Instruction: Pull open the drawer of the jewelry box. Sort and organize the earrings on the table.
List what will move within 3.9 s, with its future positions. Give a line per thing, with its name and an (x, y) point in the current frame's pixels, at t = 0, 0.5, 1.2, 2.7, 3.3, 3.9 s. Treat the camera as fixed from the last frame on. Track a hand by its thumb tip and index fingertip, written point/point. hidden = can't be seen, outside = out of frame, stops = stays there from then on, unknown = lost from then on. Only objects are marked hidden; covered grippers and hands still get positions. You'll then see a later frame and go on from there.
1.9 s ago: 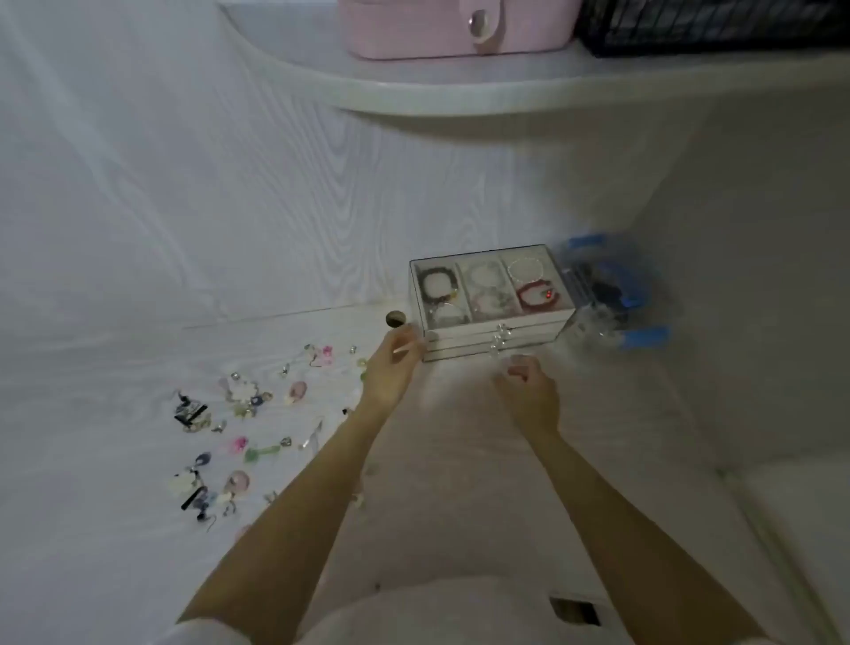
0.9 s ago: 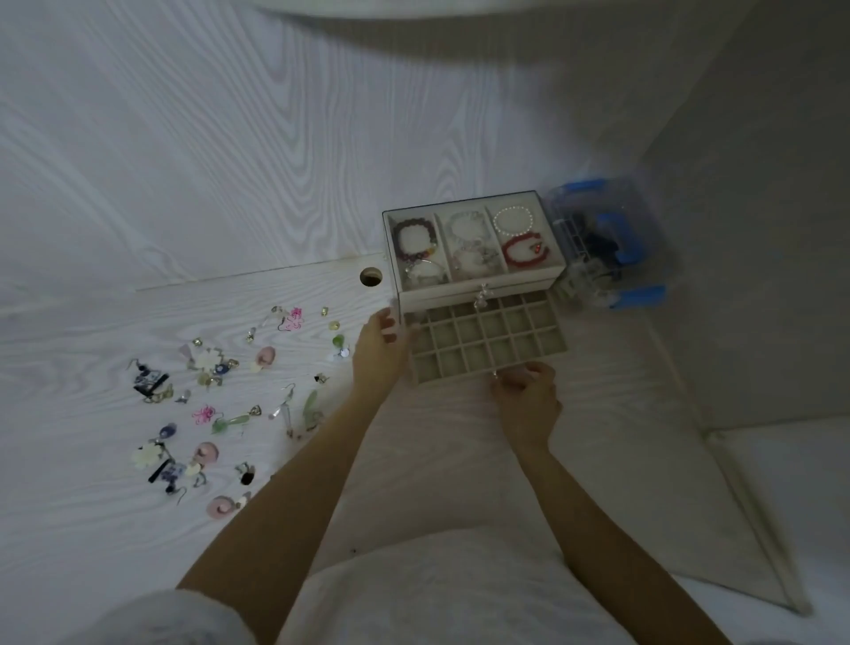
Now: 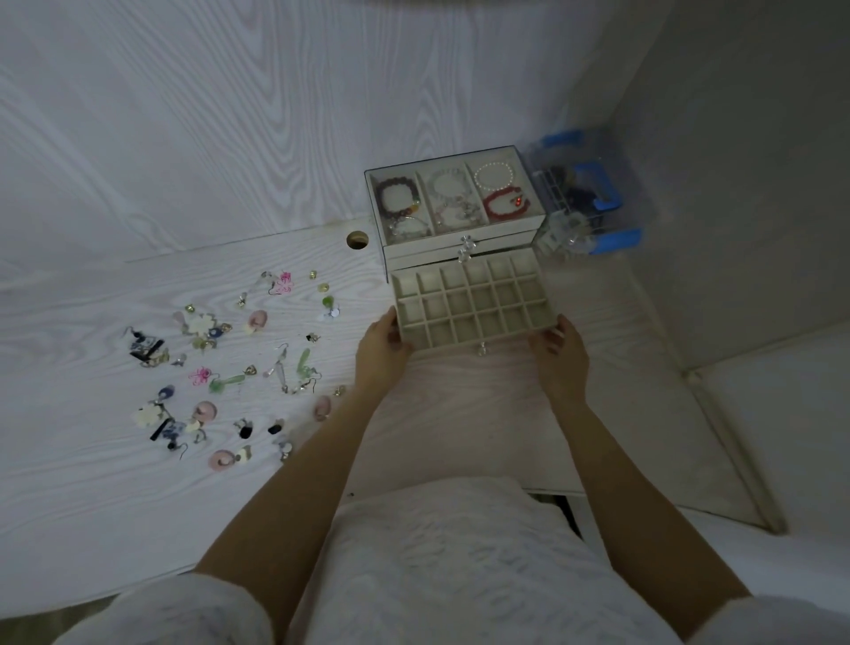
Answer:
pink ring earring with cream bow: (227, 459) (227, 459) (241, 457) (405, 388) stops
pink ring earring with cream bow: (324, 406) (324, 406) hidden (413, 386) hidden hidden
left hand: (414, 343)/(407, 312) (409, 341)/(398, 313) (234, 474)/(218, 447) (386, 397)/(394, 371) (201, 427)/(198, 403) (211, 407)/(205, 390)
right hand: (530, 334)/(559, 318) (528, 340)/(561, 314) (323, 419)/(303, 395) (402, 392)/(408, 368) (301, 351)/(285, 341) (318, 341)/(306, 342)

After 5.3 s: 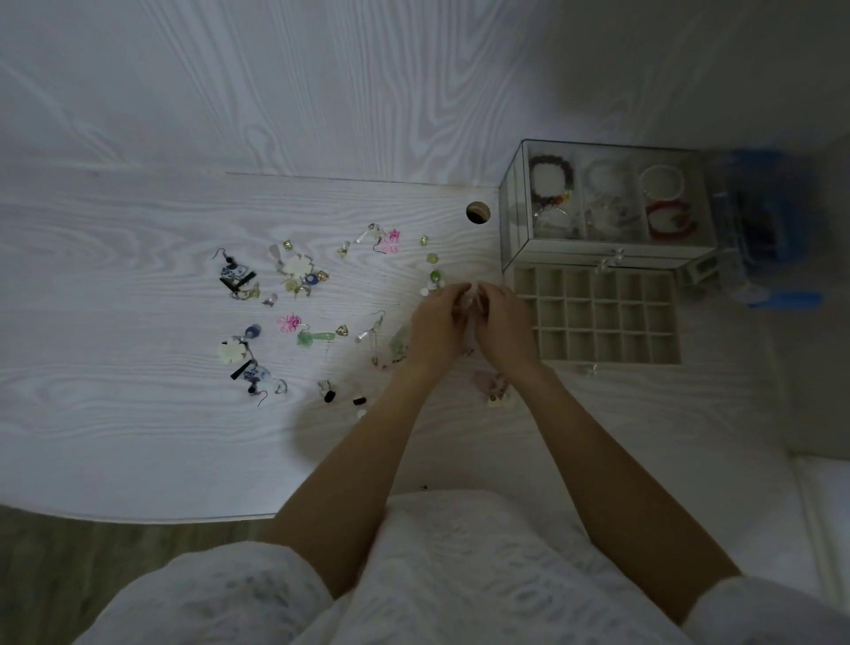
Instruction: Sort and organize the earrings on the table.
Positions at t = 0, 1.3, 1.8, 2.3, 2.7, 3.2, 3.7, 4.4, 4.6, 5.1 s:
green leaf drop earring: hidden hidden hidden hidden hidden hidden hidden (454, 354) (458, 354) (471, 345)
green leaf drop earring: (398, 344) (398, 344) (410, 326) (458, 340) (442, 345) (454, 349) (465, 353) (478, 345) stops
left hand: (461, 313)/(464, 290) (304, 355)/(311, 329) (302, 363)/(305, 352) (389, 334)/(388, 326) (416, 339)/(423, 326) (416, 337)/(413, 331) (390, 337)/(388, 332) (439, 350)/(461, 318) (439, 354)/(447, 315) (464, 351)/(473, 325)
right hand: (482, 306)/(475, 299) (415, 333)/(396, 327) (427, 325)/(408, 309) (457, 338)/(458, 332) (450, 350)/(451, 342) (428, 352)/(434, 346) (468, 331)/(467, 330) (493, 340)/(486, 310) (491, 347)/(484, 322) (490, 344)/(483, 302)

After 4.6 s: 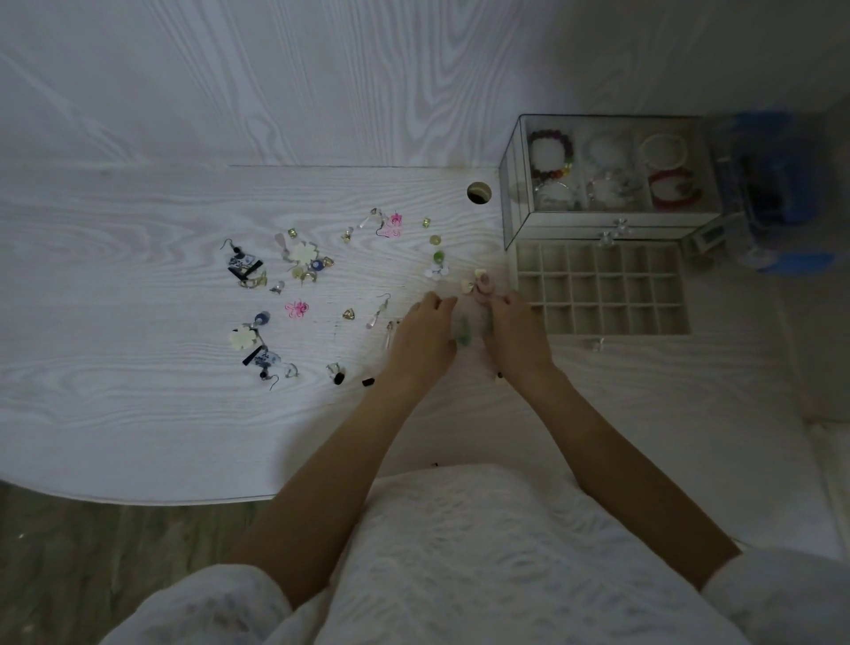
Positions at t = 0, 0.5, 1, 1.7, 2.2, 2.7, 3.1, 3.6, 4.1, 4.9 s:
green bead white petal earring: (373, 410) (373, 410) (373, 410) (373, 410) (407, 420) (485, 409) stops
green bead white petal earring: (437, 263) (437, 263) (437, 263) (468, 348) (490, 408) (508, 414) (502, 406) stops
silver drop hook earring: (377, 314) (377, 314) (377, 314) (377, 314) (377, 314) (377, 314) (377, 314) (377, 314) (362, 312) (352, 319)
silver dangling earring: (390, 330) (390, 330) (390, 330) (390, 330) (390, 330) (390, 330) (390, 330) (390, 330) (403, 326) (428, 314)
left hand: (445, 333)/(452, 295) (469, 329)/(478, 304) (358, 333)/(358, 315) (371, 396)/(361, 375) (401, 429)/(405, 414) (487, 419)/(487, 390) (467, 418)/(470, 389) (348, 366)/(344, 344) (353, 333)/(357, 327) (349, 238)/(359, 232)
right hand: (497, 325)/(488, 301) (495, 322)/(486, 280) (461, 273)/(445, 256) (433, 339)/(422, 337) (491, 419)/(481, 407) (502, 423)/(505, 396) (518, 413)/(505, 392) (417, 342)/(402, 323) (405, 322)/(402, 322) (426, 303)/(423, 305)

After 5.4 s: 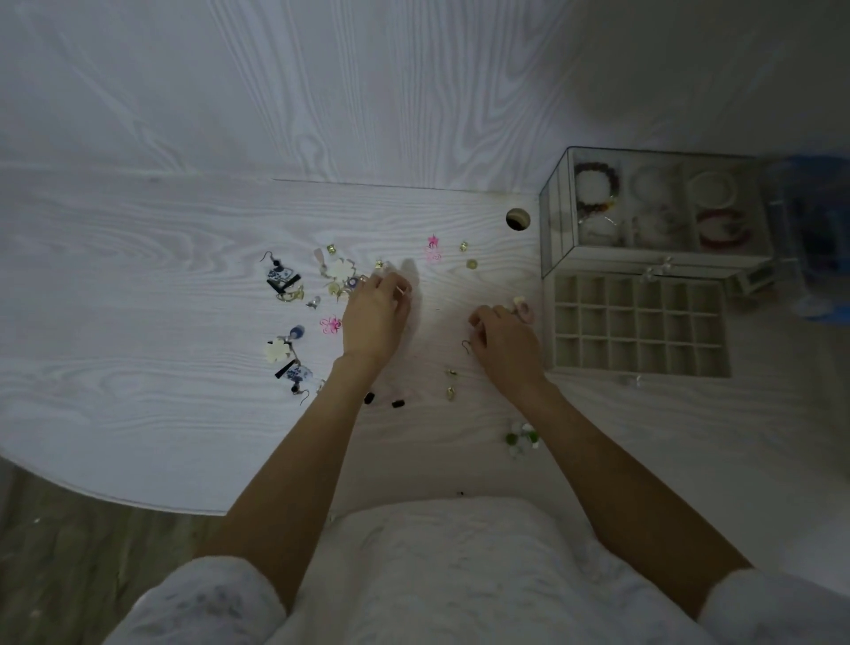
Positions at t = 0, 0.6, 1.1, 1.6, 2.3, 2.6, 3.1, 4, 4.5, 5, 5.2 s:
silver dangling earring: (467, 344) (470, 337) (473, 330) stops
silver dangling earring: (402, 291) (446, 310) (460, 320) stops
white flower earring with blue bead: (282, 347) (282, 347) (282, 347) (282, 347) (285, 347) (284, 348) (405, 410) (444, 441) (468, 439) hidden hidden
white flower earring with blue bead: (341, 271) (341, 271) (341, 271) (341, 271) (351, 275) (355, 277) (505, 381) (476, 439) (476, 429) hidden hidden
left hand: (405, 293)/(403, 289) (438, 323)/(442, 296) (451, 335)/(458, 306) (463, 328)/(454, 298) (289, 355)/(276, 337) (283, 351)/(281, 346) (414, 410)/(414, 408) (441, 456)/(437, 425) (459, 455)/(468, 419) (360, 410)/(355, 384) (370, 411)/(369, 399)
right hand: (476, 328)/(475, 324) (469, 334)/(474, 312) (478, 326)/(480, 306) (480, 321)/(475, 299) (341, 273)/(331, 242) (358, 276)/(353, 270) (504, 379)/(502, 371) (485, 451)/(481, 420) (483, 439)/(472, 419) (425, 410)/(411, 387) (399, 407)/(391, 391)

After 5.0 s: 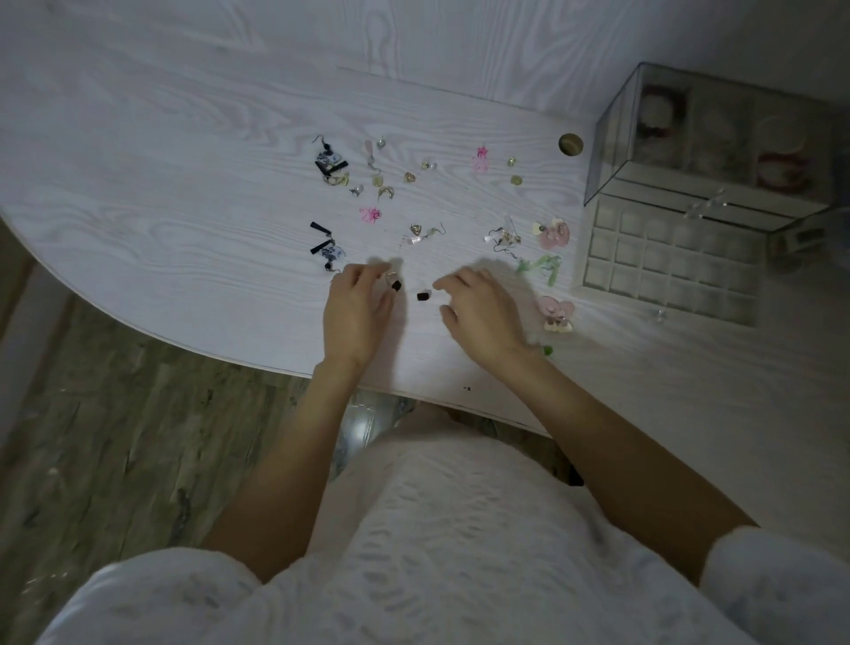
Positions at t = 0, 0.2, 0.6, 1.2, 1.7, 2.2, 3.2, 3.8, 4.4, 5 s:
small black earring: (396, 286) (393, 294) (407, 332) (456, 339) stops
small black earring: (424, 295) (423, 296) (459, 327) (463, 339) stops
silver heart outline earring: (393, 278) (393, 278) (393, 278) (393, 278) (391, 275) (454, 300) (449, 310) stops
small gold stud earring: (479, 275) (479, 275) (479, 275) (479, 275) (479, 275) (479, 275) (479, 275) (479, 275) (464, 258) (455, 263)
small gold stud earring: (475, 297) (475, 297) (475, 297) (475, 297) (475, 297) (475, 297) (475, 297) (486, 275) (483, 268) (480, 295)
left hand: (386, 293)/(385, 268) (395, 297)/(396, 287) (418, 332)/(417, 319) (435, 347)/(447, 318) (346, 270)/(342, 258) (415, 301)/(413, 296) (422, 275)/(426, 262) (437, 260)/(436, 243) (455, 256)/(461, 254) (440, 261)/(440, 256)
right hand: (449, 301)/(439, 279) (424, 297)/(418, 283) (467, 324)/(464, 319) (480, 326)/(466, 310) (385, 278)/(384, 260) (455, 299)/(462, 298) (479, 304)/(479, 271) (489, 278)/(484, 261) (486, 258)/(493, 270) (535, 250)/(525, 252)

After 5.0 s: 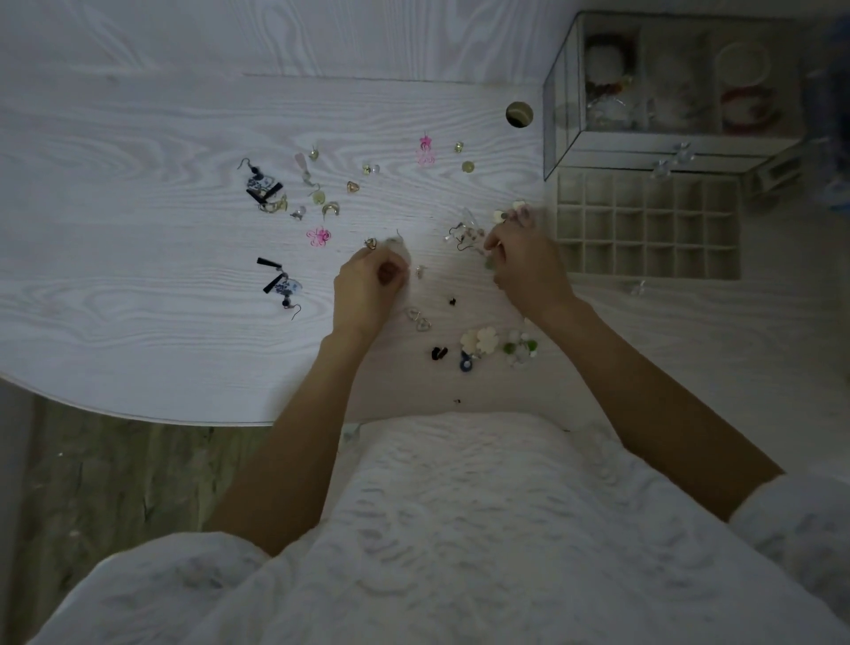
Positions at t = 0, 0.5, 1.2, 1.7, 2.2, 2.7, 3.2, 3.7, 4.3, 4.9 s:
silver drop hook earring: (382, 248) (382, 248) (382, 248) (382, 248) (382, 248) (382, 248) (382, 248) (382, 248) (382, 248) (396, 229)
small gold stud earring: (420, 273) (437, 279) (461, 288) stops
small gold stud earring: (452, 301) (459, 297) (469, 292) stops
bright pink flower earring: (319, 235) (319, 235) (319, 235) (319, 235) (336, 267) (407, 284) (417, 275) (418, 264) stops
bright pink flower earring: (426, 146) (426, 146) (426, 146) (426, 146) (422, 199) (435, 271) (428, 270) (427, 265) stops
left hand: (403, 273)/(402, 268) (415, 276)/(425, 261) (452, 293)/(459, 271) (313, 261)/(312, 238) (328, 272)/(328, 273) (392, 284)/(396, 276) (408, 275)/(400, 269) (415, 271)/(409, 265) (319, 274)/(320, 263) (302, 172)/(293, 156)
right hand: (500, 245)/(490, 247) (458, 287)/(462, 282) (477, 290)/(473, 272) (438, 194)/(421, 177) (423, 203)/(424, 198) (438, 274)/(439, 267) (433, 274)/(433, 265) (431, 271)/(431, 259) (417, 248)/(409, 240) (413, 229)/(412, 229)

